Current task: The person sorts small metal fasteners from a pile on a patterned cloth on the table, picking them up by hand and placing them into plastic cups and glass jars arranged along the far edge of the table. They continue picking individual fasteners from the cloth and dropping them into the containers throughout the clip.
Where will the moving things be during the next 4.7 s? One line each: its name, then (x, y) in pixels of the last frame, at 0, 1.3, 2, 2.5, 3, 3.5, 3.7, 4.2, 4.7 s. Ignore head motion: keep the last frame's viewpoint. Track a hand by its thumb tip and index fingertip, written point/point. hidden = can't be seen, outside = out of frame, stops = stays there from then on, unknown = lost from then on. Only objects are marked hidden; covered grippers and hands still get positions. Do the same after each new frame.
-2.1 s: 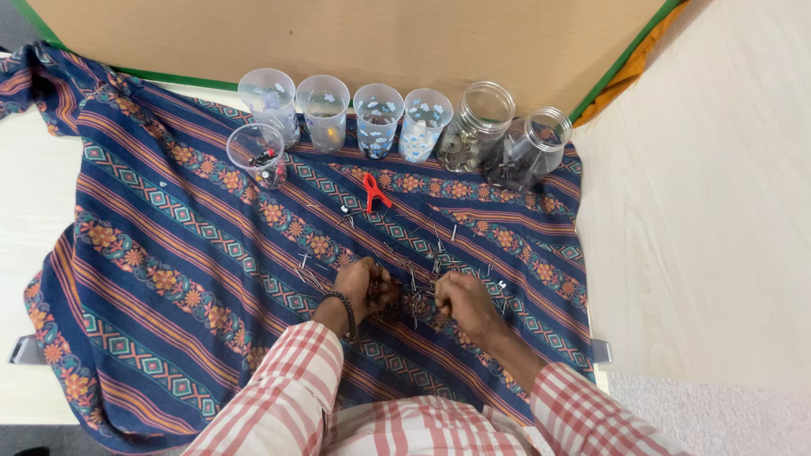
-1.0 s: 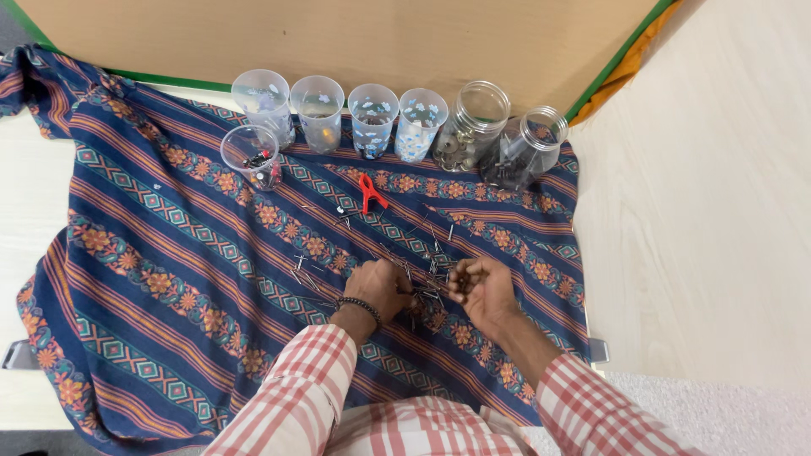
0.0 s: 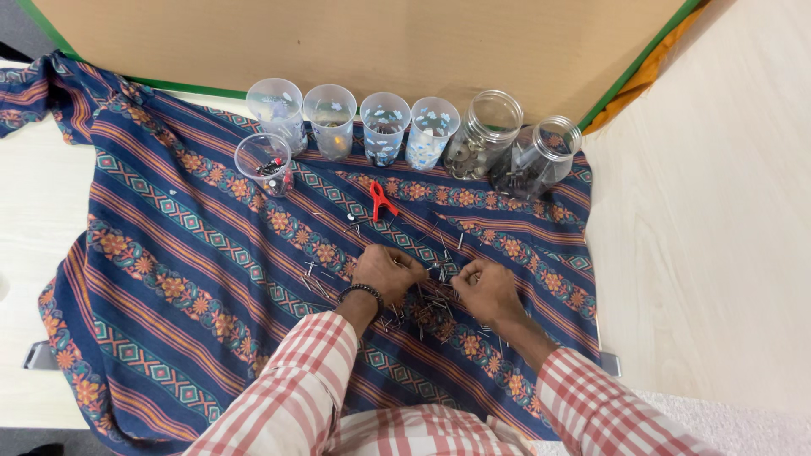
bunch of silver screws: (471, 280) (449, 299) (448, 299) (444, 303) (440, 307) (430, 304) (426, 303) stops
left hand: (422, 274)/(414, 275) (410, 316)/(409, 310) (396, 307)/(394, 299) (400, 309)/(395, 307) (393, 302)/(388, 300) (385, 301)/(381, 294) (389, 302)/(382, 296) (384, 302)/(382, 296) (379, 320)/(385, 310)
right hand: (457, 280)/(465, 284) (442, 308)/(445, 307) (434, 312)/(428, 306) (428, 318)/(425, 312) (428, 293)/(423, 296) (401, 313)/(398, 300) (400, 314)/(398, 306) (404, 308)/(411, 304) (407, 308)/(406, 300)

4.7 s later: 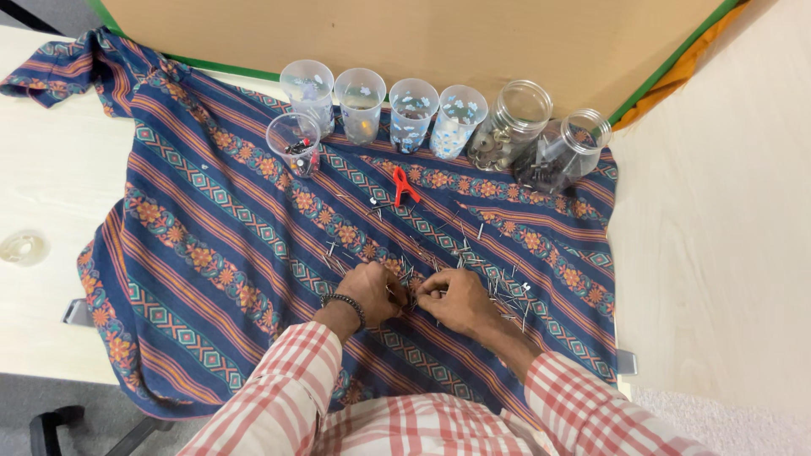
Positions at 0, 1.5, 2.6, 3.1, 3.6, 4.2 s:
bunch of silver screws: (437, 294) (444, 298) (437, 283) (432, 266) (423, 250) (357, 148)
bunch of brass screws: hidden (402, 296) (398, 267) (384, 257) (366, 245) (370, 221)
left hand: (396, 311)/(402, 302) (399, 304)/(401, 303) (400, 239)/(406, 261) (370, 240)/(384, 241) (351, 218)/(358, 225) (354, 199)/(365, 204)
right hand: (424, 300)/(423, 293) (436, 287)/(433, 287) (435, 266)/(425, 265) (428, 249)/(423, 244) (417, 228)/(414, 228) (357, 113)/(346, 119)

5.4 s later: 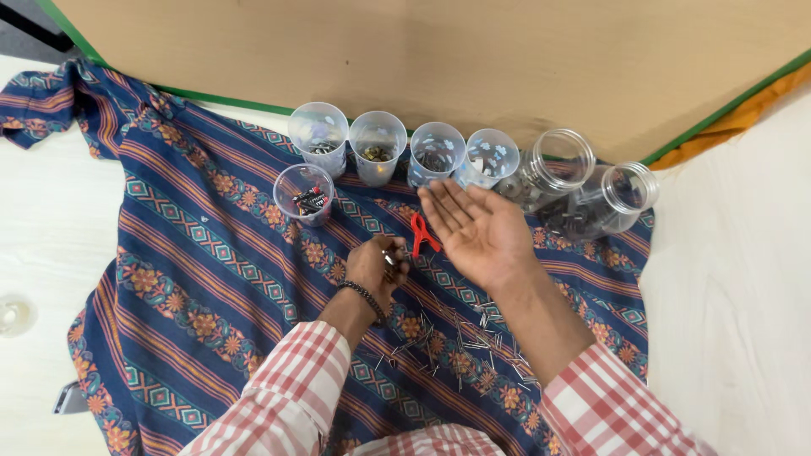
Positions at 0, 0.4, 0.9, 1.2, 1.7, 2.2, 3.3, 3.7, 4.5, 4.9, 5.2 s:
bunch of brass screws: (390, 261) (392, 314) (357, 343) (359, 344) (367, 314) hidden (403, 302) (414, 322) (403, 339) (408, 347) (401, 347)
single silver screw: hidden hidden (397, 365) (399, 359) (387, 271) (339, 167) hidden hidden hidden hidden hidden
left hand: (388, 240)/(401, 243) (400, 282)/(403, 301) (357, 312)/(369, 326) (360, 317)/(371, 329) (369, 286)/(376, 298) (384, 247)/(381, 256) (404, 280)/(415, 281) (414, 296)/(421, 306) (399, 310)/(407, 325) (411, 319)/(429, 330) (401, 317)/(414, 331)
right hand: (472, 187)/(447, 183) (489, 281)/(480, 275) (405, 377)/(404, 359) (405, 369)/(410, 356) (388, 269)/(391, 263) (336, 172)/(346, 166) (460, 272)/(463, 272) (501, 282)/(511, 284) (519, 325)/(514, 321) (504, 334)/(500, 327) (489, 320)/(489, 318)

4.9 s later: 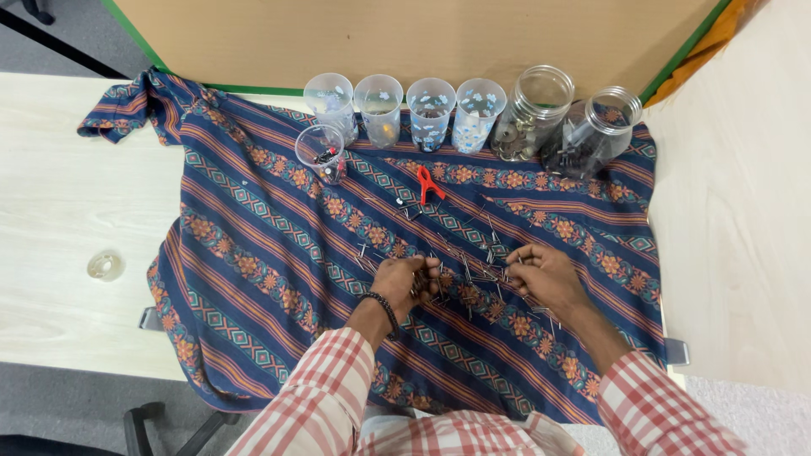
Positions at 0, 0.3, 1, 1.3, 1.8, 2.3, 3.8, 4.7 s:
bunch of brass screws: (417, 281) (411, 283) (396, 271) (395, 265) (404, 261) (419, 271) (436, 287) (460, 286)
white cable clip: (562, 276) (562, 276) (562, 276) (562, 276) (562, 276) (562, 276) (562, 276) (542, 283)
left hand: (418, 256)/(435, 265) (410, 257)/(422, 268) (390, 249)/(405, 251) (390, 246)/(404, 245) (398, 235)/(414, 239) (414, 247)/(424, 247) (438, 260)/(432, 274) (458, 259)/(459, 276)
right hand: (511, 269)/(507, 264) (493, 254)/(494, 254) (426, 224)/(420, 215) (425, 221)/(429, 214) (419, 231)/(427, 229) (443, 256)/(444, 262) (561, 280)/(570, 267) (535, 275)/(531, 269)

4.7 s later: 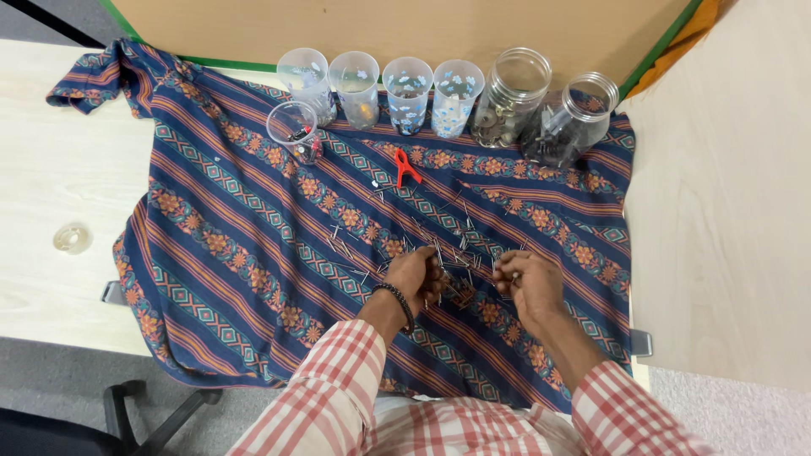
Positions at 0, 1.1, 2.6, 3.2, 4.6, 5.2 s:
bunch of brass screws: (430, 275) (352, 234) (387, 232) (411, 215) (429, 203) (399, 260)
white cable clip: (375, 184) (377, 175) hidden (438, 184) hidden hidden
left hand: (429, 248)/(428, 265) (342, 209)/(347, 219) (381, 221)/(385, 219) (407, 189)/(410, 197) (427, 179)/(440, 187) (396, 232)/(403, 244)
right hand: (507, 266)/(503, 260) (383, 184)/(378, 167) (436, 207)/(428, 210) (443, 189)/(434, 186) (461, 102)/(462, 86) (523, 263)/(545, 242)

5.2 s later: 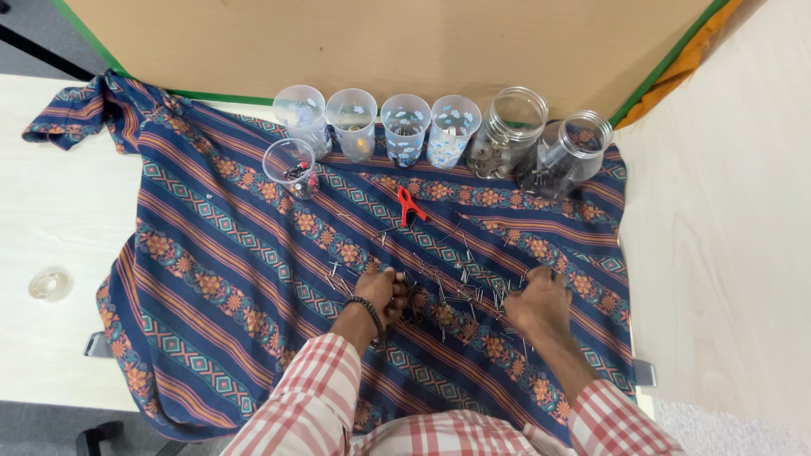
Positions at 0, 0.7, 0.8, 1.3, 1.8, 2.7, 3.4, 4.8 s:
pile of thin nails: (479, 298) (466, 294) (462, 292) (455, 300) (442, 303) (451, 311) stops
small dark fastener: hidden hidden hidden hidden hidden (449, 281) (443, 264) (418, 129)
left hand: (390, 266)/(398, 280) (381, 272)/(391, 287) (384, 272)/(392, 287) (387, 272)/(395, 288) (392, 273)/(402, 285) (435, 275)/(432, 284) (440, 261)/(436, 283) (402, 215)/(407, 227)
right hand: (517, 296)/(536, 274) (496, 291)/(481, 249) (479, 303)/(465, 253) (444, 319)/(466, 271) (446, 312)/(456, 299) (460, 283)/(457, 276) (448, 267)/(444, 260) (414, 129)/(416, 126)

